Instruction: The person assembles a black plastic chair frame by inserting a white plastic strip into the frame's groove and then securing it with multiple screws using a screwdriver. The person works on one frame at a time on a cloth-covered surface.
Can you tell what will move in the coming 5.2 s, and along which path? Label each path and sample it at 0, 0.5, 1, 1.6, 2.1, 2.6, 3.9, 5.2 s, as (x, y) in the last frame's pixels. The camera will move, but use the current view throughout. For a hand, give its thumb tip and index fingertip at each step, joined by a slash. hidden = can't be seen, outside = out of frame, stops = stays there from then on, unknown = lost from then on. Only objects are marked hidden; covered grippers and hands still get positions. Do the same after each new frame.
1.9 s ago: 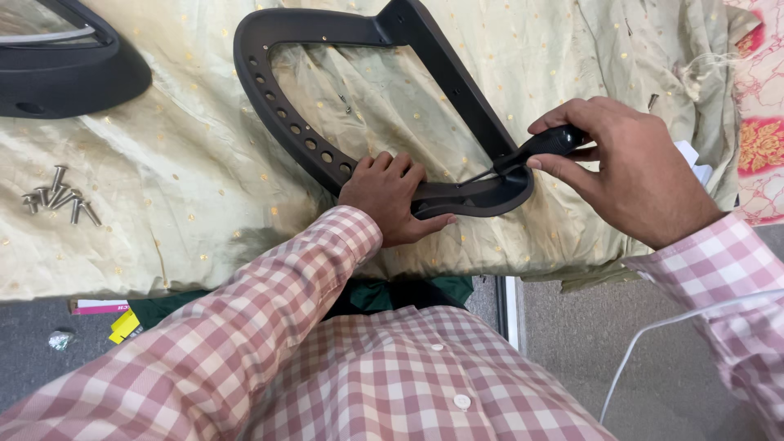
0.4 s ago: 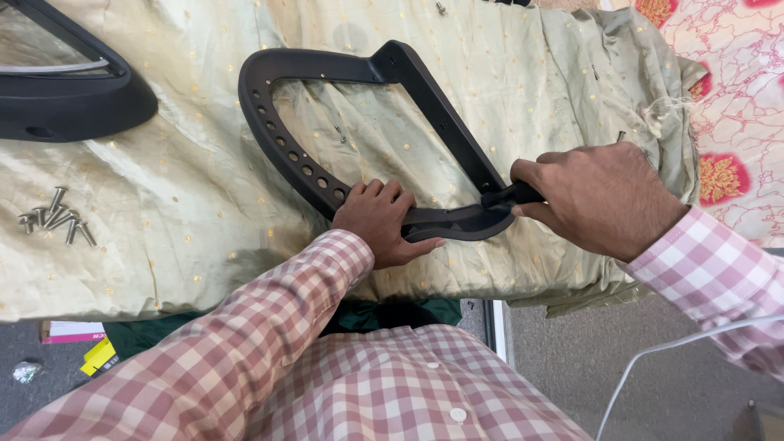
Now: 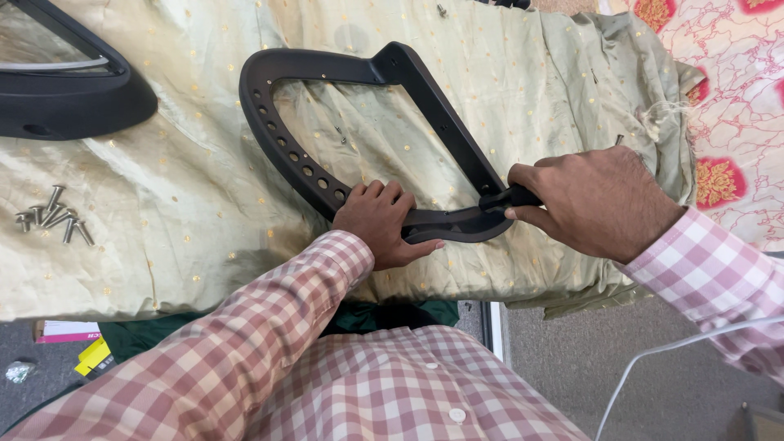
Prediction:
black plastic armrest frame with mounting bar: (377, 142) (371, 141) (375, 145) (387, 150) (379, 155) (488, 92) (544, 105) (546, 68)
black-handled screwdriver: (510, 197) (503, 197) (542, 160) (546, 197) (550, 175) (613, 201) (614, 197) (655, 2)
metal screw: (441, 11) (441, 11) (441, 11) (441, 11) (441, 11) (441, 11) (441, 11) outside
left hand: (438, 249)/(398, 211) (437, 247)/(398, 208) (437, 251)/(398, 210) (317, 183)/(278, 149) (304, 179)/(279, 180) (414, 68)/(376, 61) (350, 126)/(352, 119) outside
right hand: (517, 219)/(530, 189) (504, 216)/(516, 184) (571, 178)/(585, 160) (520, 216)/(538, 235) (503, 213)/(523, 211) (563, 215)/(565, 215) (573, 207)/(576, 217) (609, 19)/(634, 12)

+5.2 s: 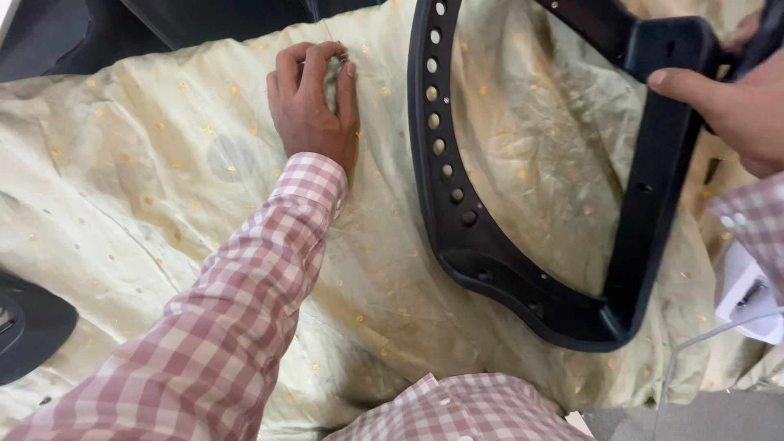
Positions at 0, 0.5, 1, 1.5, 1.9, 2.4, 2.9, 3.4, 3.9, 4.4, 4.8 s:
black plastic armrest frame with mounting bar: (557, 165) (553, 219) stops
black plastic grooved armrest frame: (31, 328) (31, 328) (31, 328) (31, 328) (31, 328) (31, 328) (31, 328) (31, 328) (31, 328) (31, 328) outside
black-handled screwdriver: (760, 37) (761, 31) outside outside (772, 202) (755, 155) (588, 321) outside outside outside (406, 433)
metal screw: (342, 58) (372, 175) (401, 289) (430, 400) (431, 414) (433, 431) outside outside hidden hidden hidden
metal screw: hidden (670, 55) (744, 176) (745, 270) (745, 270) (721, 254) outside hidden hidden hidden hidden
metal screw: (712, 170) (712, 170) (712, 170) (712, 170) (677, 200) hidden hidden hidden hidden hidden hidden
left hand: (350, 67)/(341, 53) (337, 62)/(330, 62) (321, 96)/(314, 101) (397, 297)/(431, 305) (438, 329)/(454, 325) (437, 335)/(451, 330) (415, 339)/(448, 342) (165, 414)/(180, 414) outside outside outside
right hand: (662, 78)/(715, 51) (689, 41)/(723, 36) (738, 176)/(770, 184) outside (714, 235)/(735, 238) (698, 201)/(728, 205) (536, 380)/(561, 356) outside outside outside outside

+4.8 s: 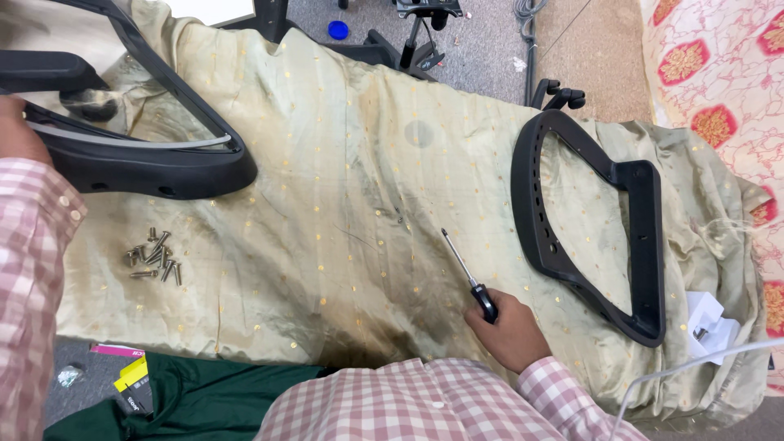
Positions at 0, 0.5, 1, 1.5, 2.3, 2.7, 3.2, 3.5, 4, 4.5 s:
black plastic armrest frame with mounting bar: (588, 224) (592, 230) (589, 230) (584, 233) (711, 192) (702, 192) (684, 197) stops
black plastic grooved armrest frame: (110, 108) (195, 157) (392, 241) (406, 250) (413, 245) (418, 249) (416, 249) (418, 255) (432, 254) (455, 247)
curved white plastic strip: (104, 141) (113, 204) (281, 246) (297, 248) (300, 231) (303, 228) (312, 237) (325, 240) (344, 231) (383, 217)
black-handled screwdriver: (475, 287) (660, 277) (687, 272) (677, 259) (782, 263) (774, 248) (711, 259) (568, 261) (581, 278) (581, 278)
left hand: (10, 87)/(35, 101) (96, 159)/(108, 171) (323, 239)/(325, 245) (350, 245)/(347, 257) (364, 244)/(360, 253) (366, 245)/(364, 253) (360, 245)/(358, 253) (363, 247)/(361, 253) (384, 242)/(379, 248) (413, 234)/(403, 238)
right hand: (463, 310)/(481, 318) (604, 298)/(655, 311) (629, 283)/(663, 302) (633, 275)/(660, 291) (735, 249)/(767, 251) (727, 240)/(753, 250) (665, 254)/(671, 276) (568, 276)/(573, 277) (581, 231)/(593, 214) (509, 222)/(521, 197)

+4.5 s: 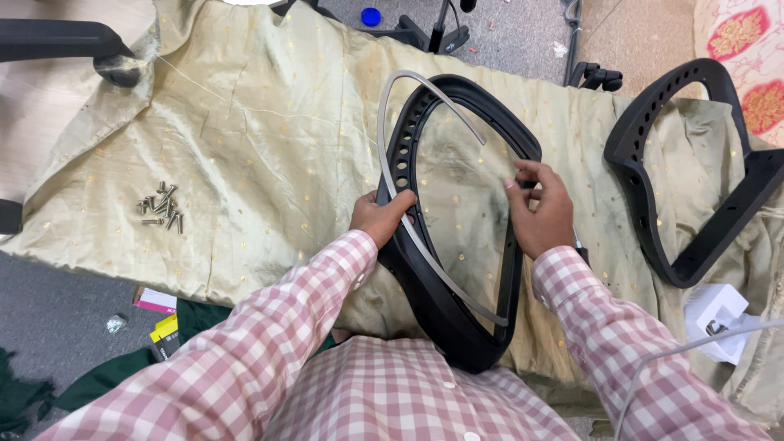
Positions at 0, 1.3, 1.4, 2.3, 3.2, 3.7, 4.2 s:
curved white plastic strip: (392, 191) (361, 179) (358, 170) (402, 174) (400, 182) (397, 180) (400, 200)
left hand: (411, 198)/(404, 203) (370, 178)/(368, 170) (363, 168)/(372, 172) (415, 160)/(416, 177) (408, 175)/(409, 188) (410, 190)/(387, 155) (408, 198)/(398, 182)
right hand: (505, 189)/(520, 165) (496, 218)/(503, 175) (495, 219)/(505, 174) (491, 217)/(515, 163) (516, 180)/(524, 174) (514, 156)/(521, 155) (506, 176)/(520, 151)

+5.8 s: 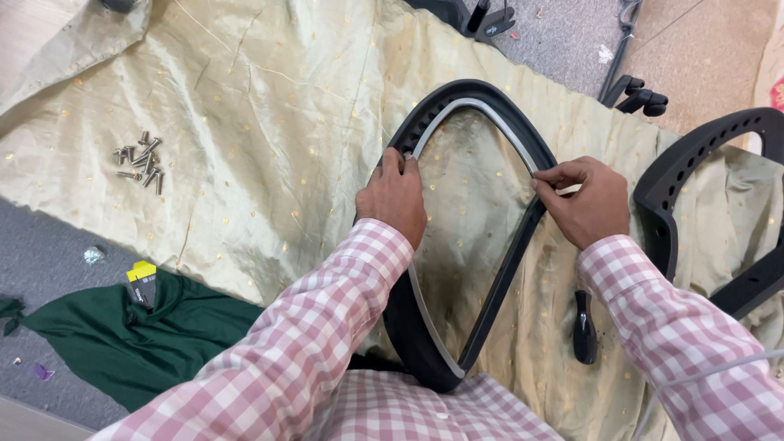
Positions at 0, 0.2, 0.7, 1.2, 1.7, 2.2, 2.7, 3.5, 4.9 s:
curved white plastic strip: (414, 159) (416, 155) (424, 140) (435, 132) (412, 234) (410, 230) (411, 230) (409, 231) (426, 139)
left hand: (408, 195)/(408, 160) (408, 192)/(409, 160) (415, 196)/(419, 143) (427, 191)/(433, 134) (436, 144)/(449, 106) (452, 126)/(477, 91) (455, 122)/(475, 97) (456, 106)/(472, 103) (462, 218)/(448, 182)
right hand: (536, 183)/(540, 177) (536, 179)/(540, 167) (532, 171)/(527, 144) (532, 168)/(525, 132) (526, 164)/(513, 121) (527, 161)/(513, 117) (522, 159)/(512, 123) (522, 160)/(511, 121) (461, 255)/(465, 237)

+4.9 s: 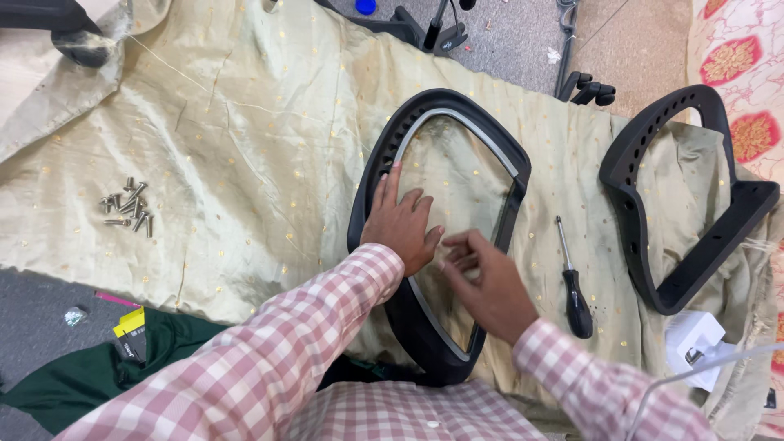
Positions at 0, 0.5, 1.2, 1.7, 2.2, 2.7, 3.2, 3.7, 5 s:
curved white plastic strip: (398, 159) (399, 160) (396, 163) (398, 161) (399, 160) (400, 164) (392, 182) (392, 193) (407, 191)
left hand: (442, 229)/(425, 197) (433, 277)/(439, 222) (413, 295)/(405, 279) (413, 291)/(411, 277) (412, 293)/(418, 275) (410, 297)/(412, 273) (403, 293)/(418, 276) (434, 343)/(437, 341) (448, 339)/(451, 334)
right hand: (445, 264)/(446, 247) (419, 305)/(424, 294) (429, 336)/(430, 319) (443, 358)/(442, 330) (445, 349)/(440, 332) (450, 363)/(450, 342) (445, 363)/(440, 339) (453, 364)/(466, 320) (483, 354)/(471, 324)

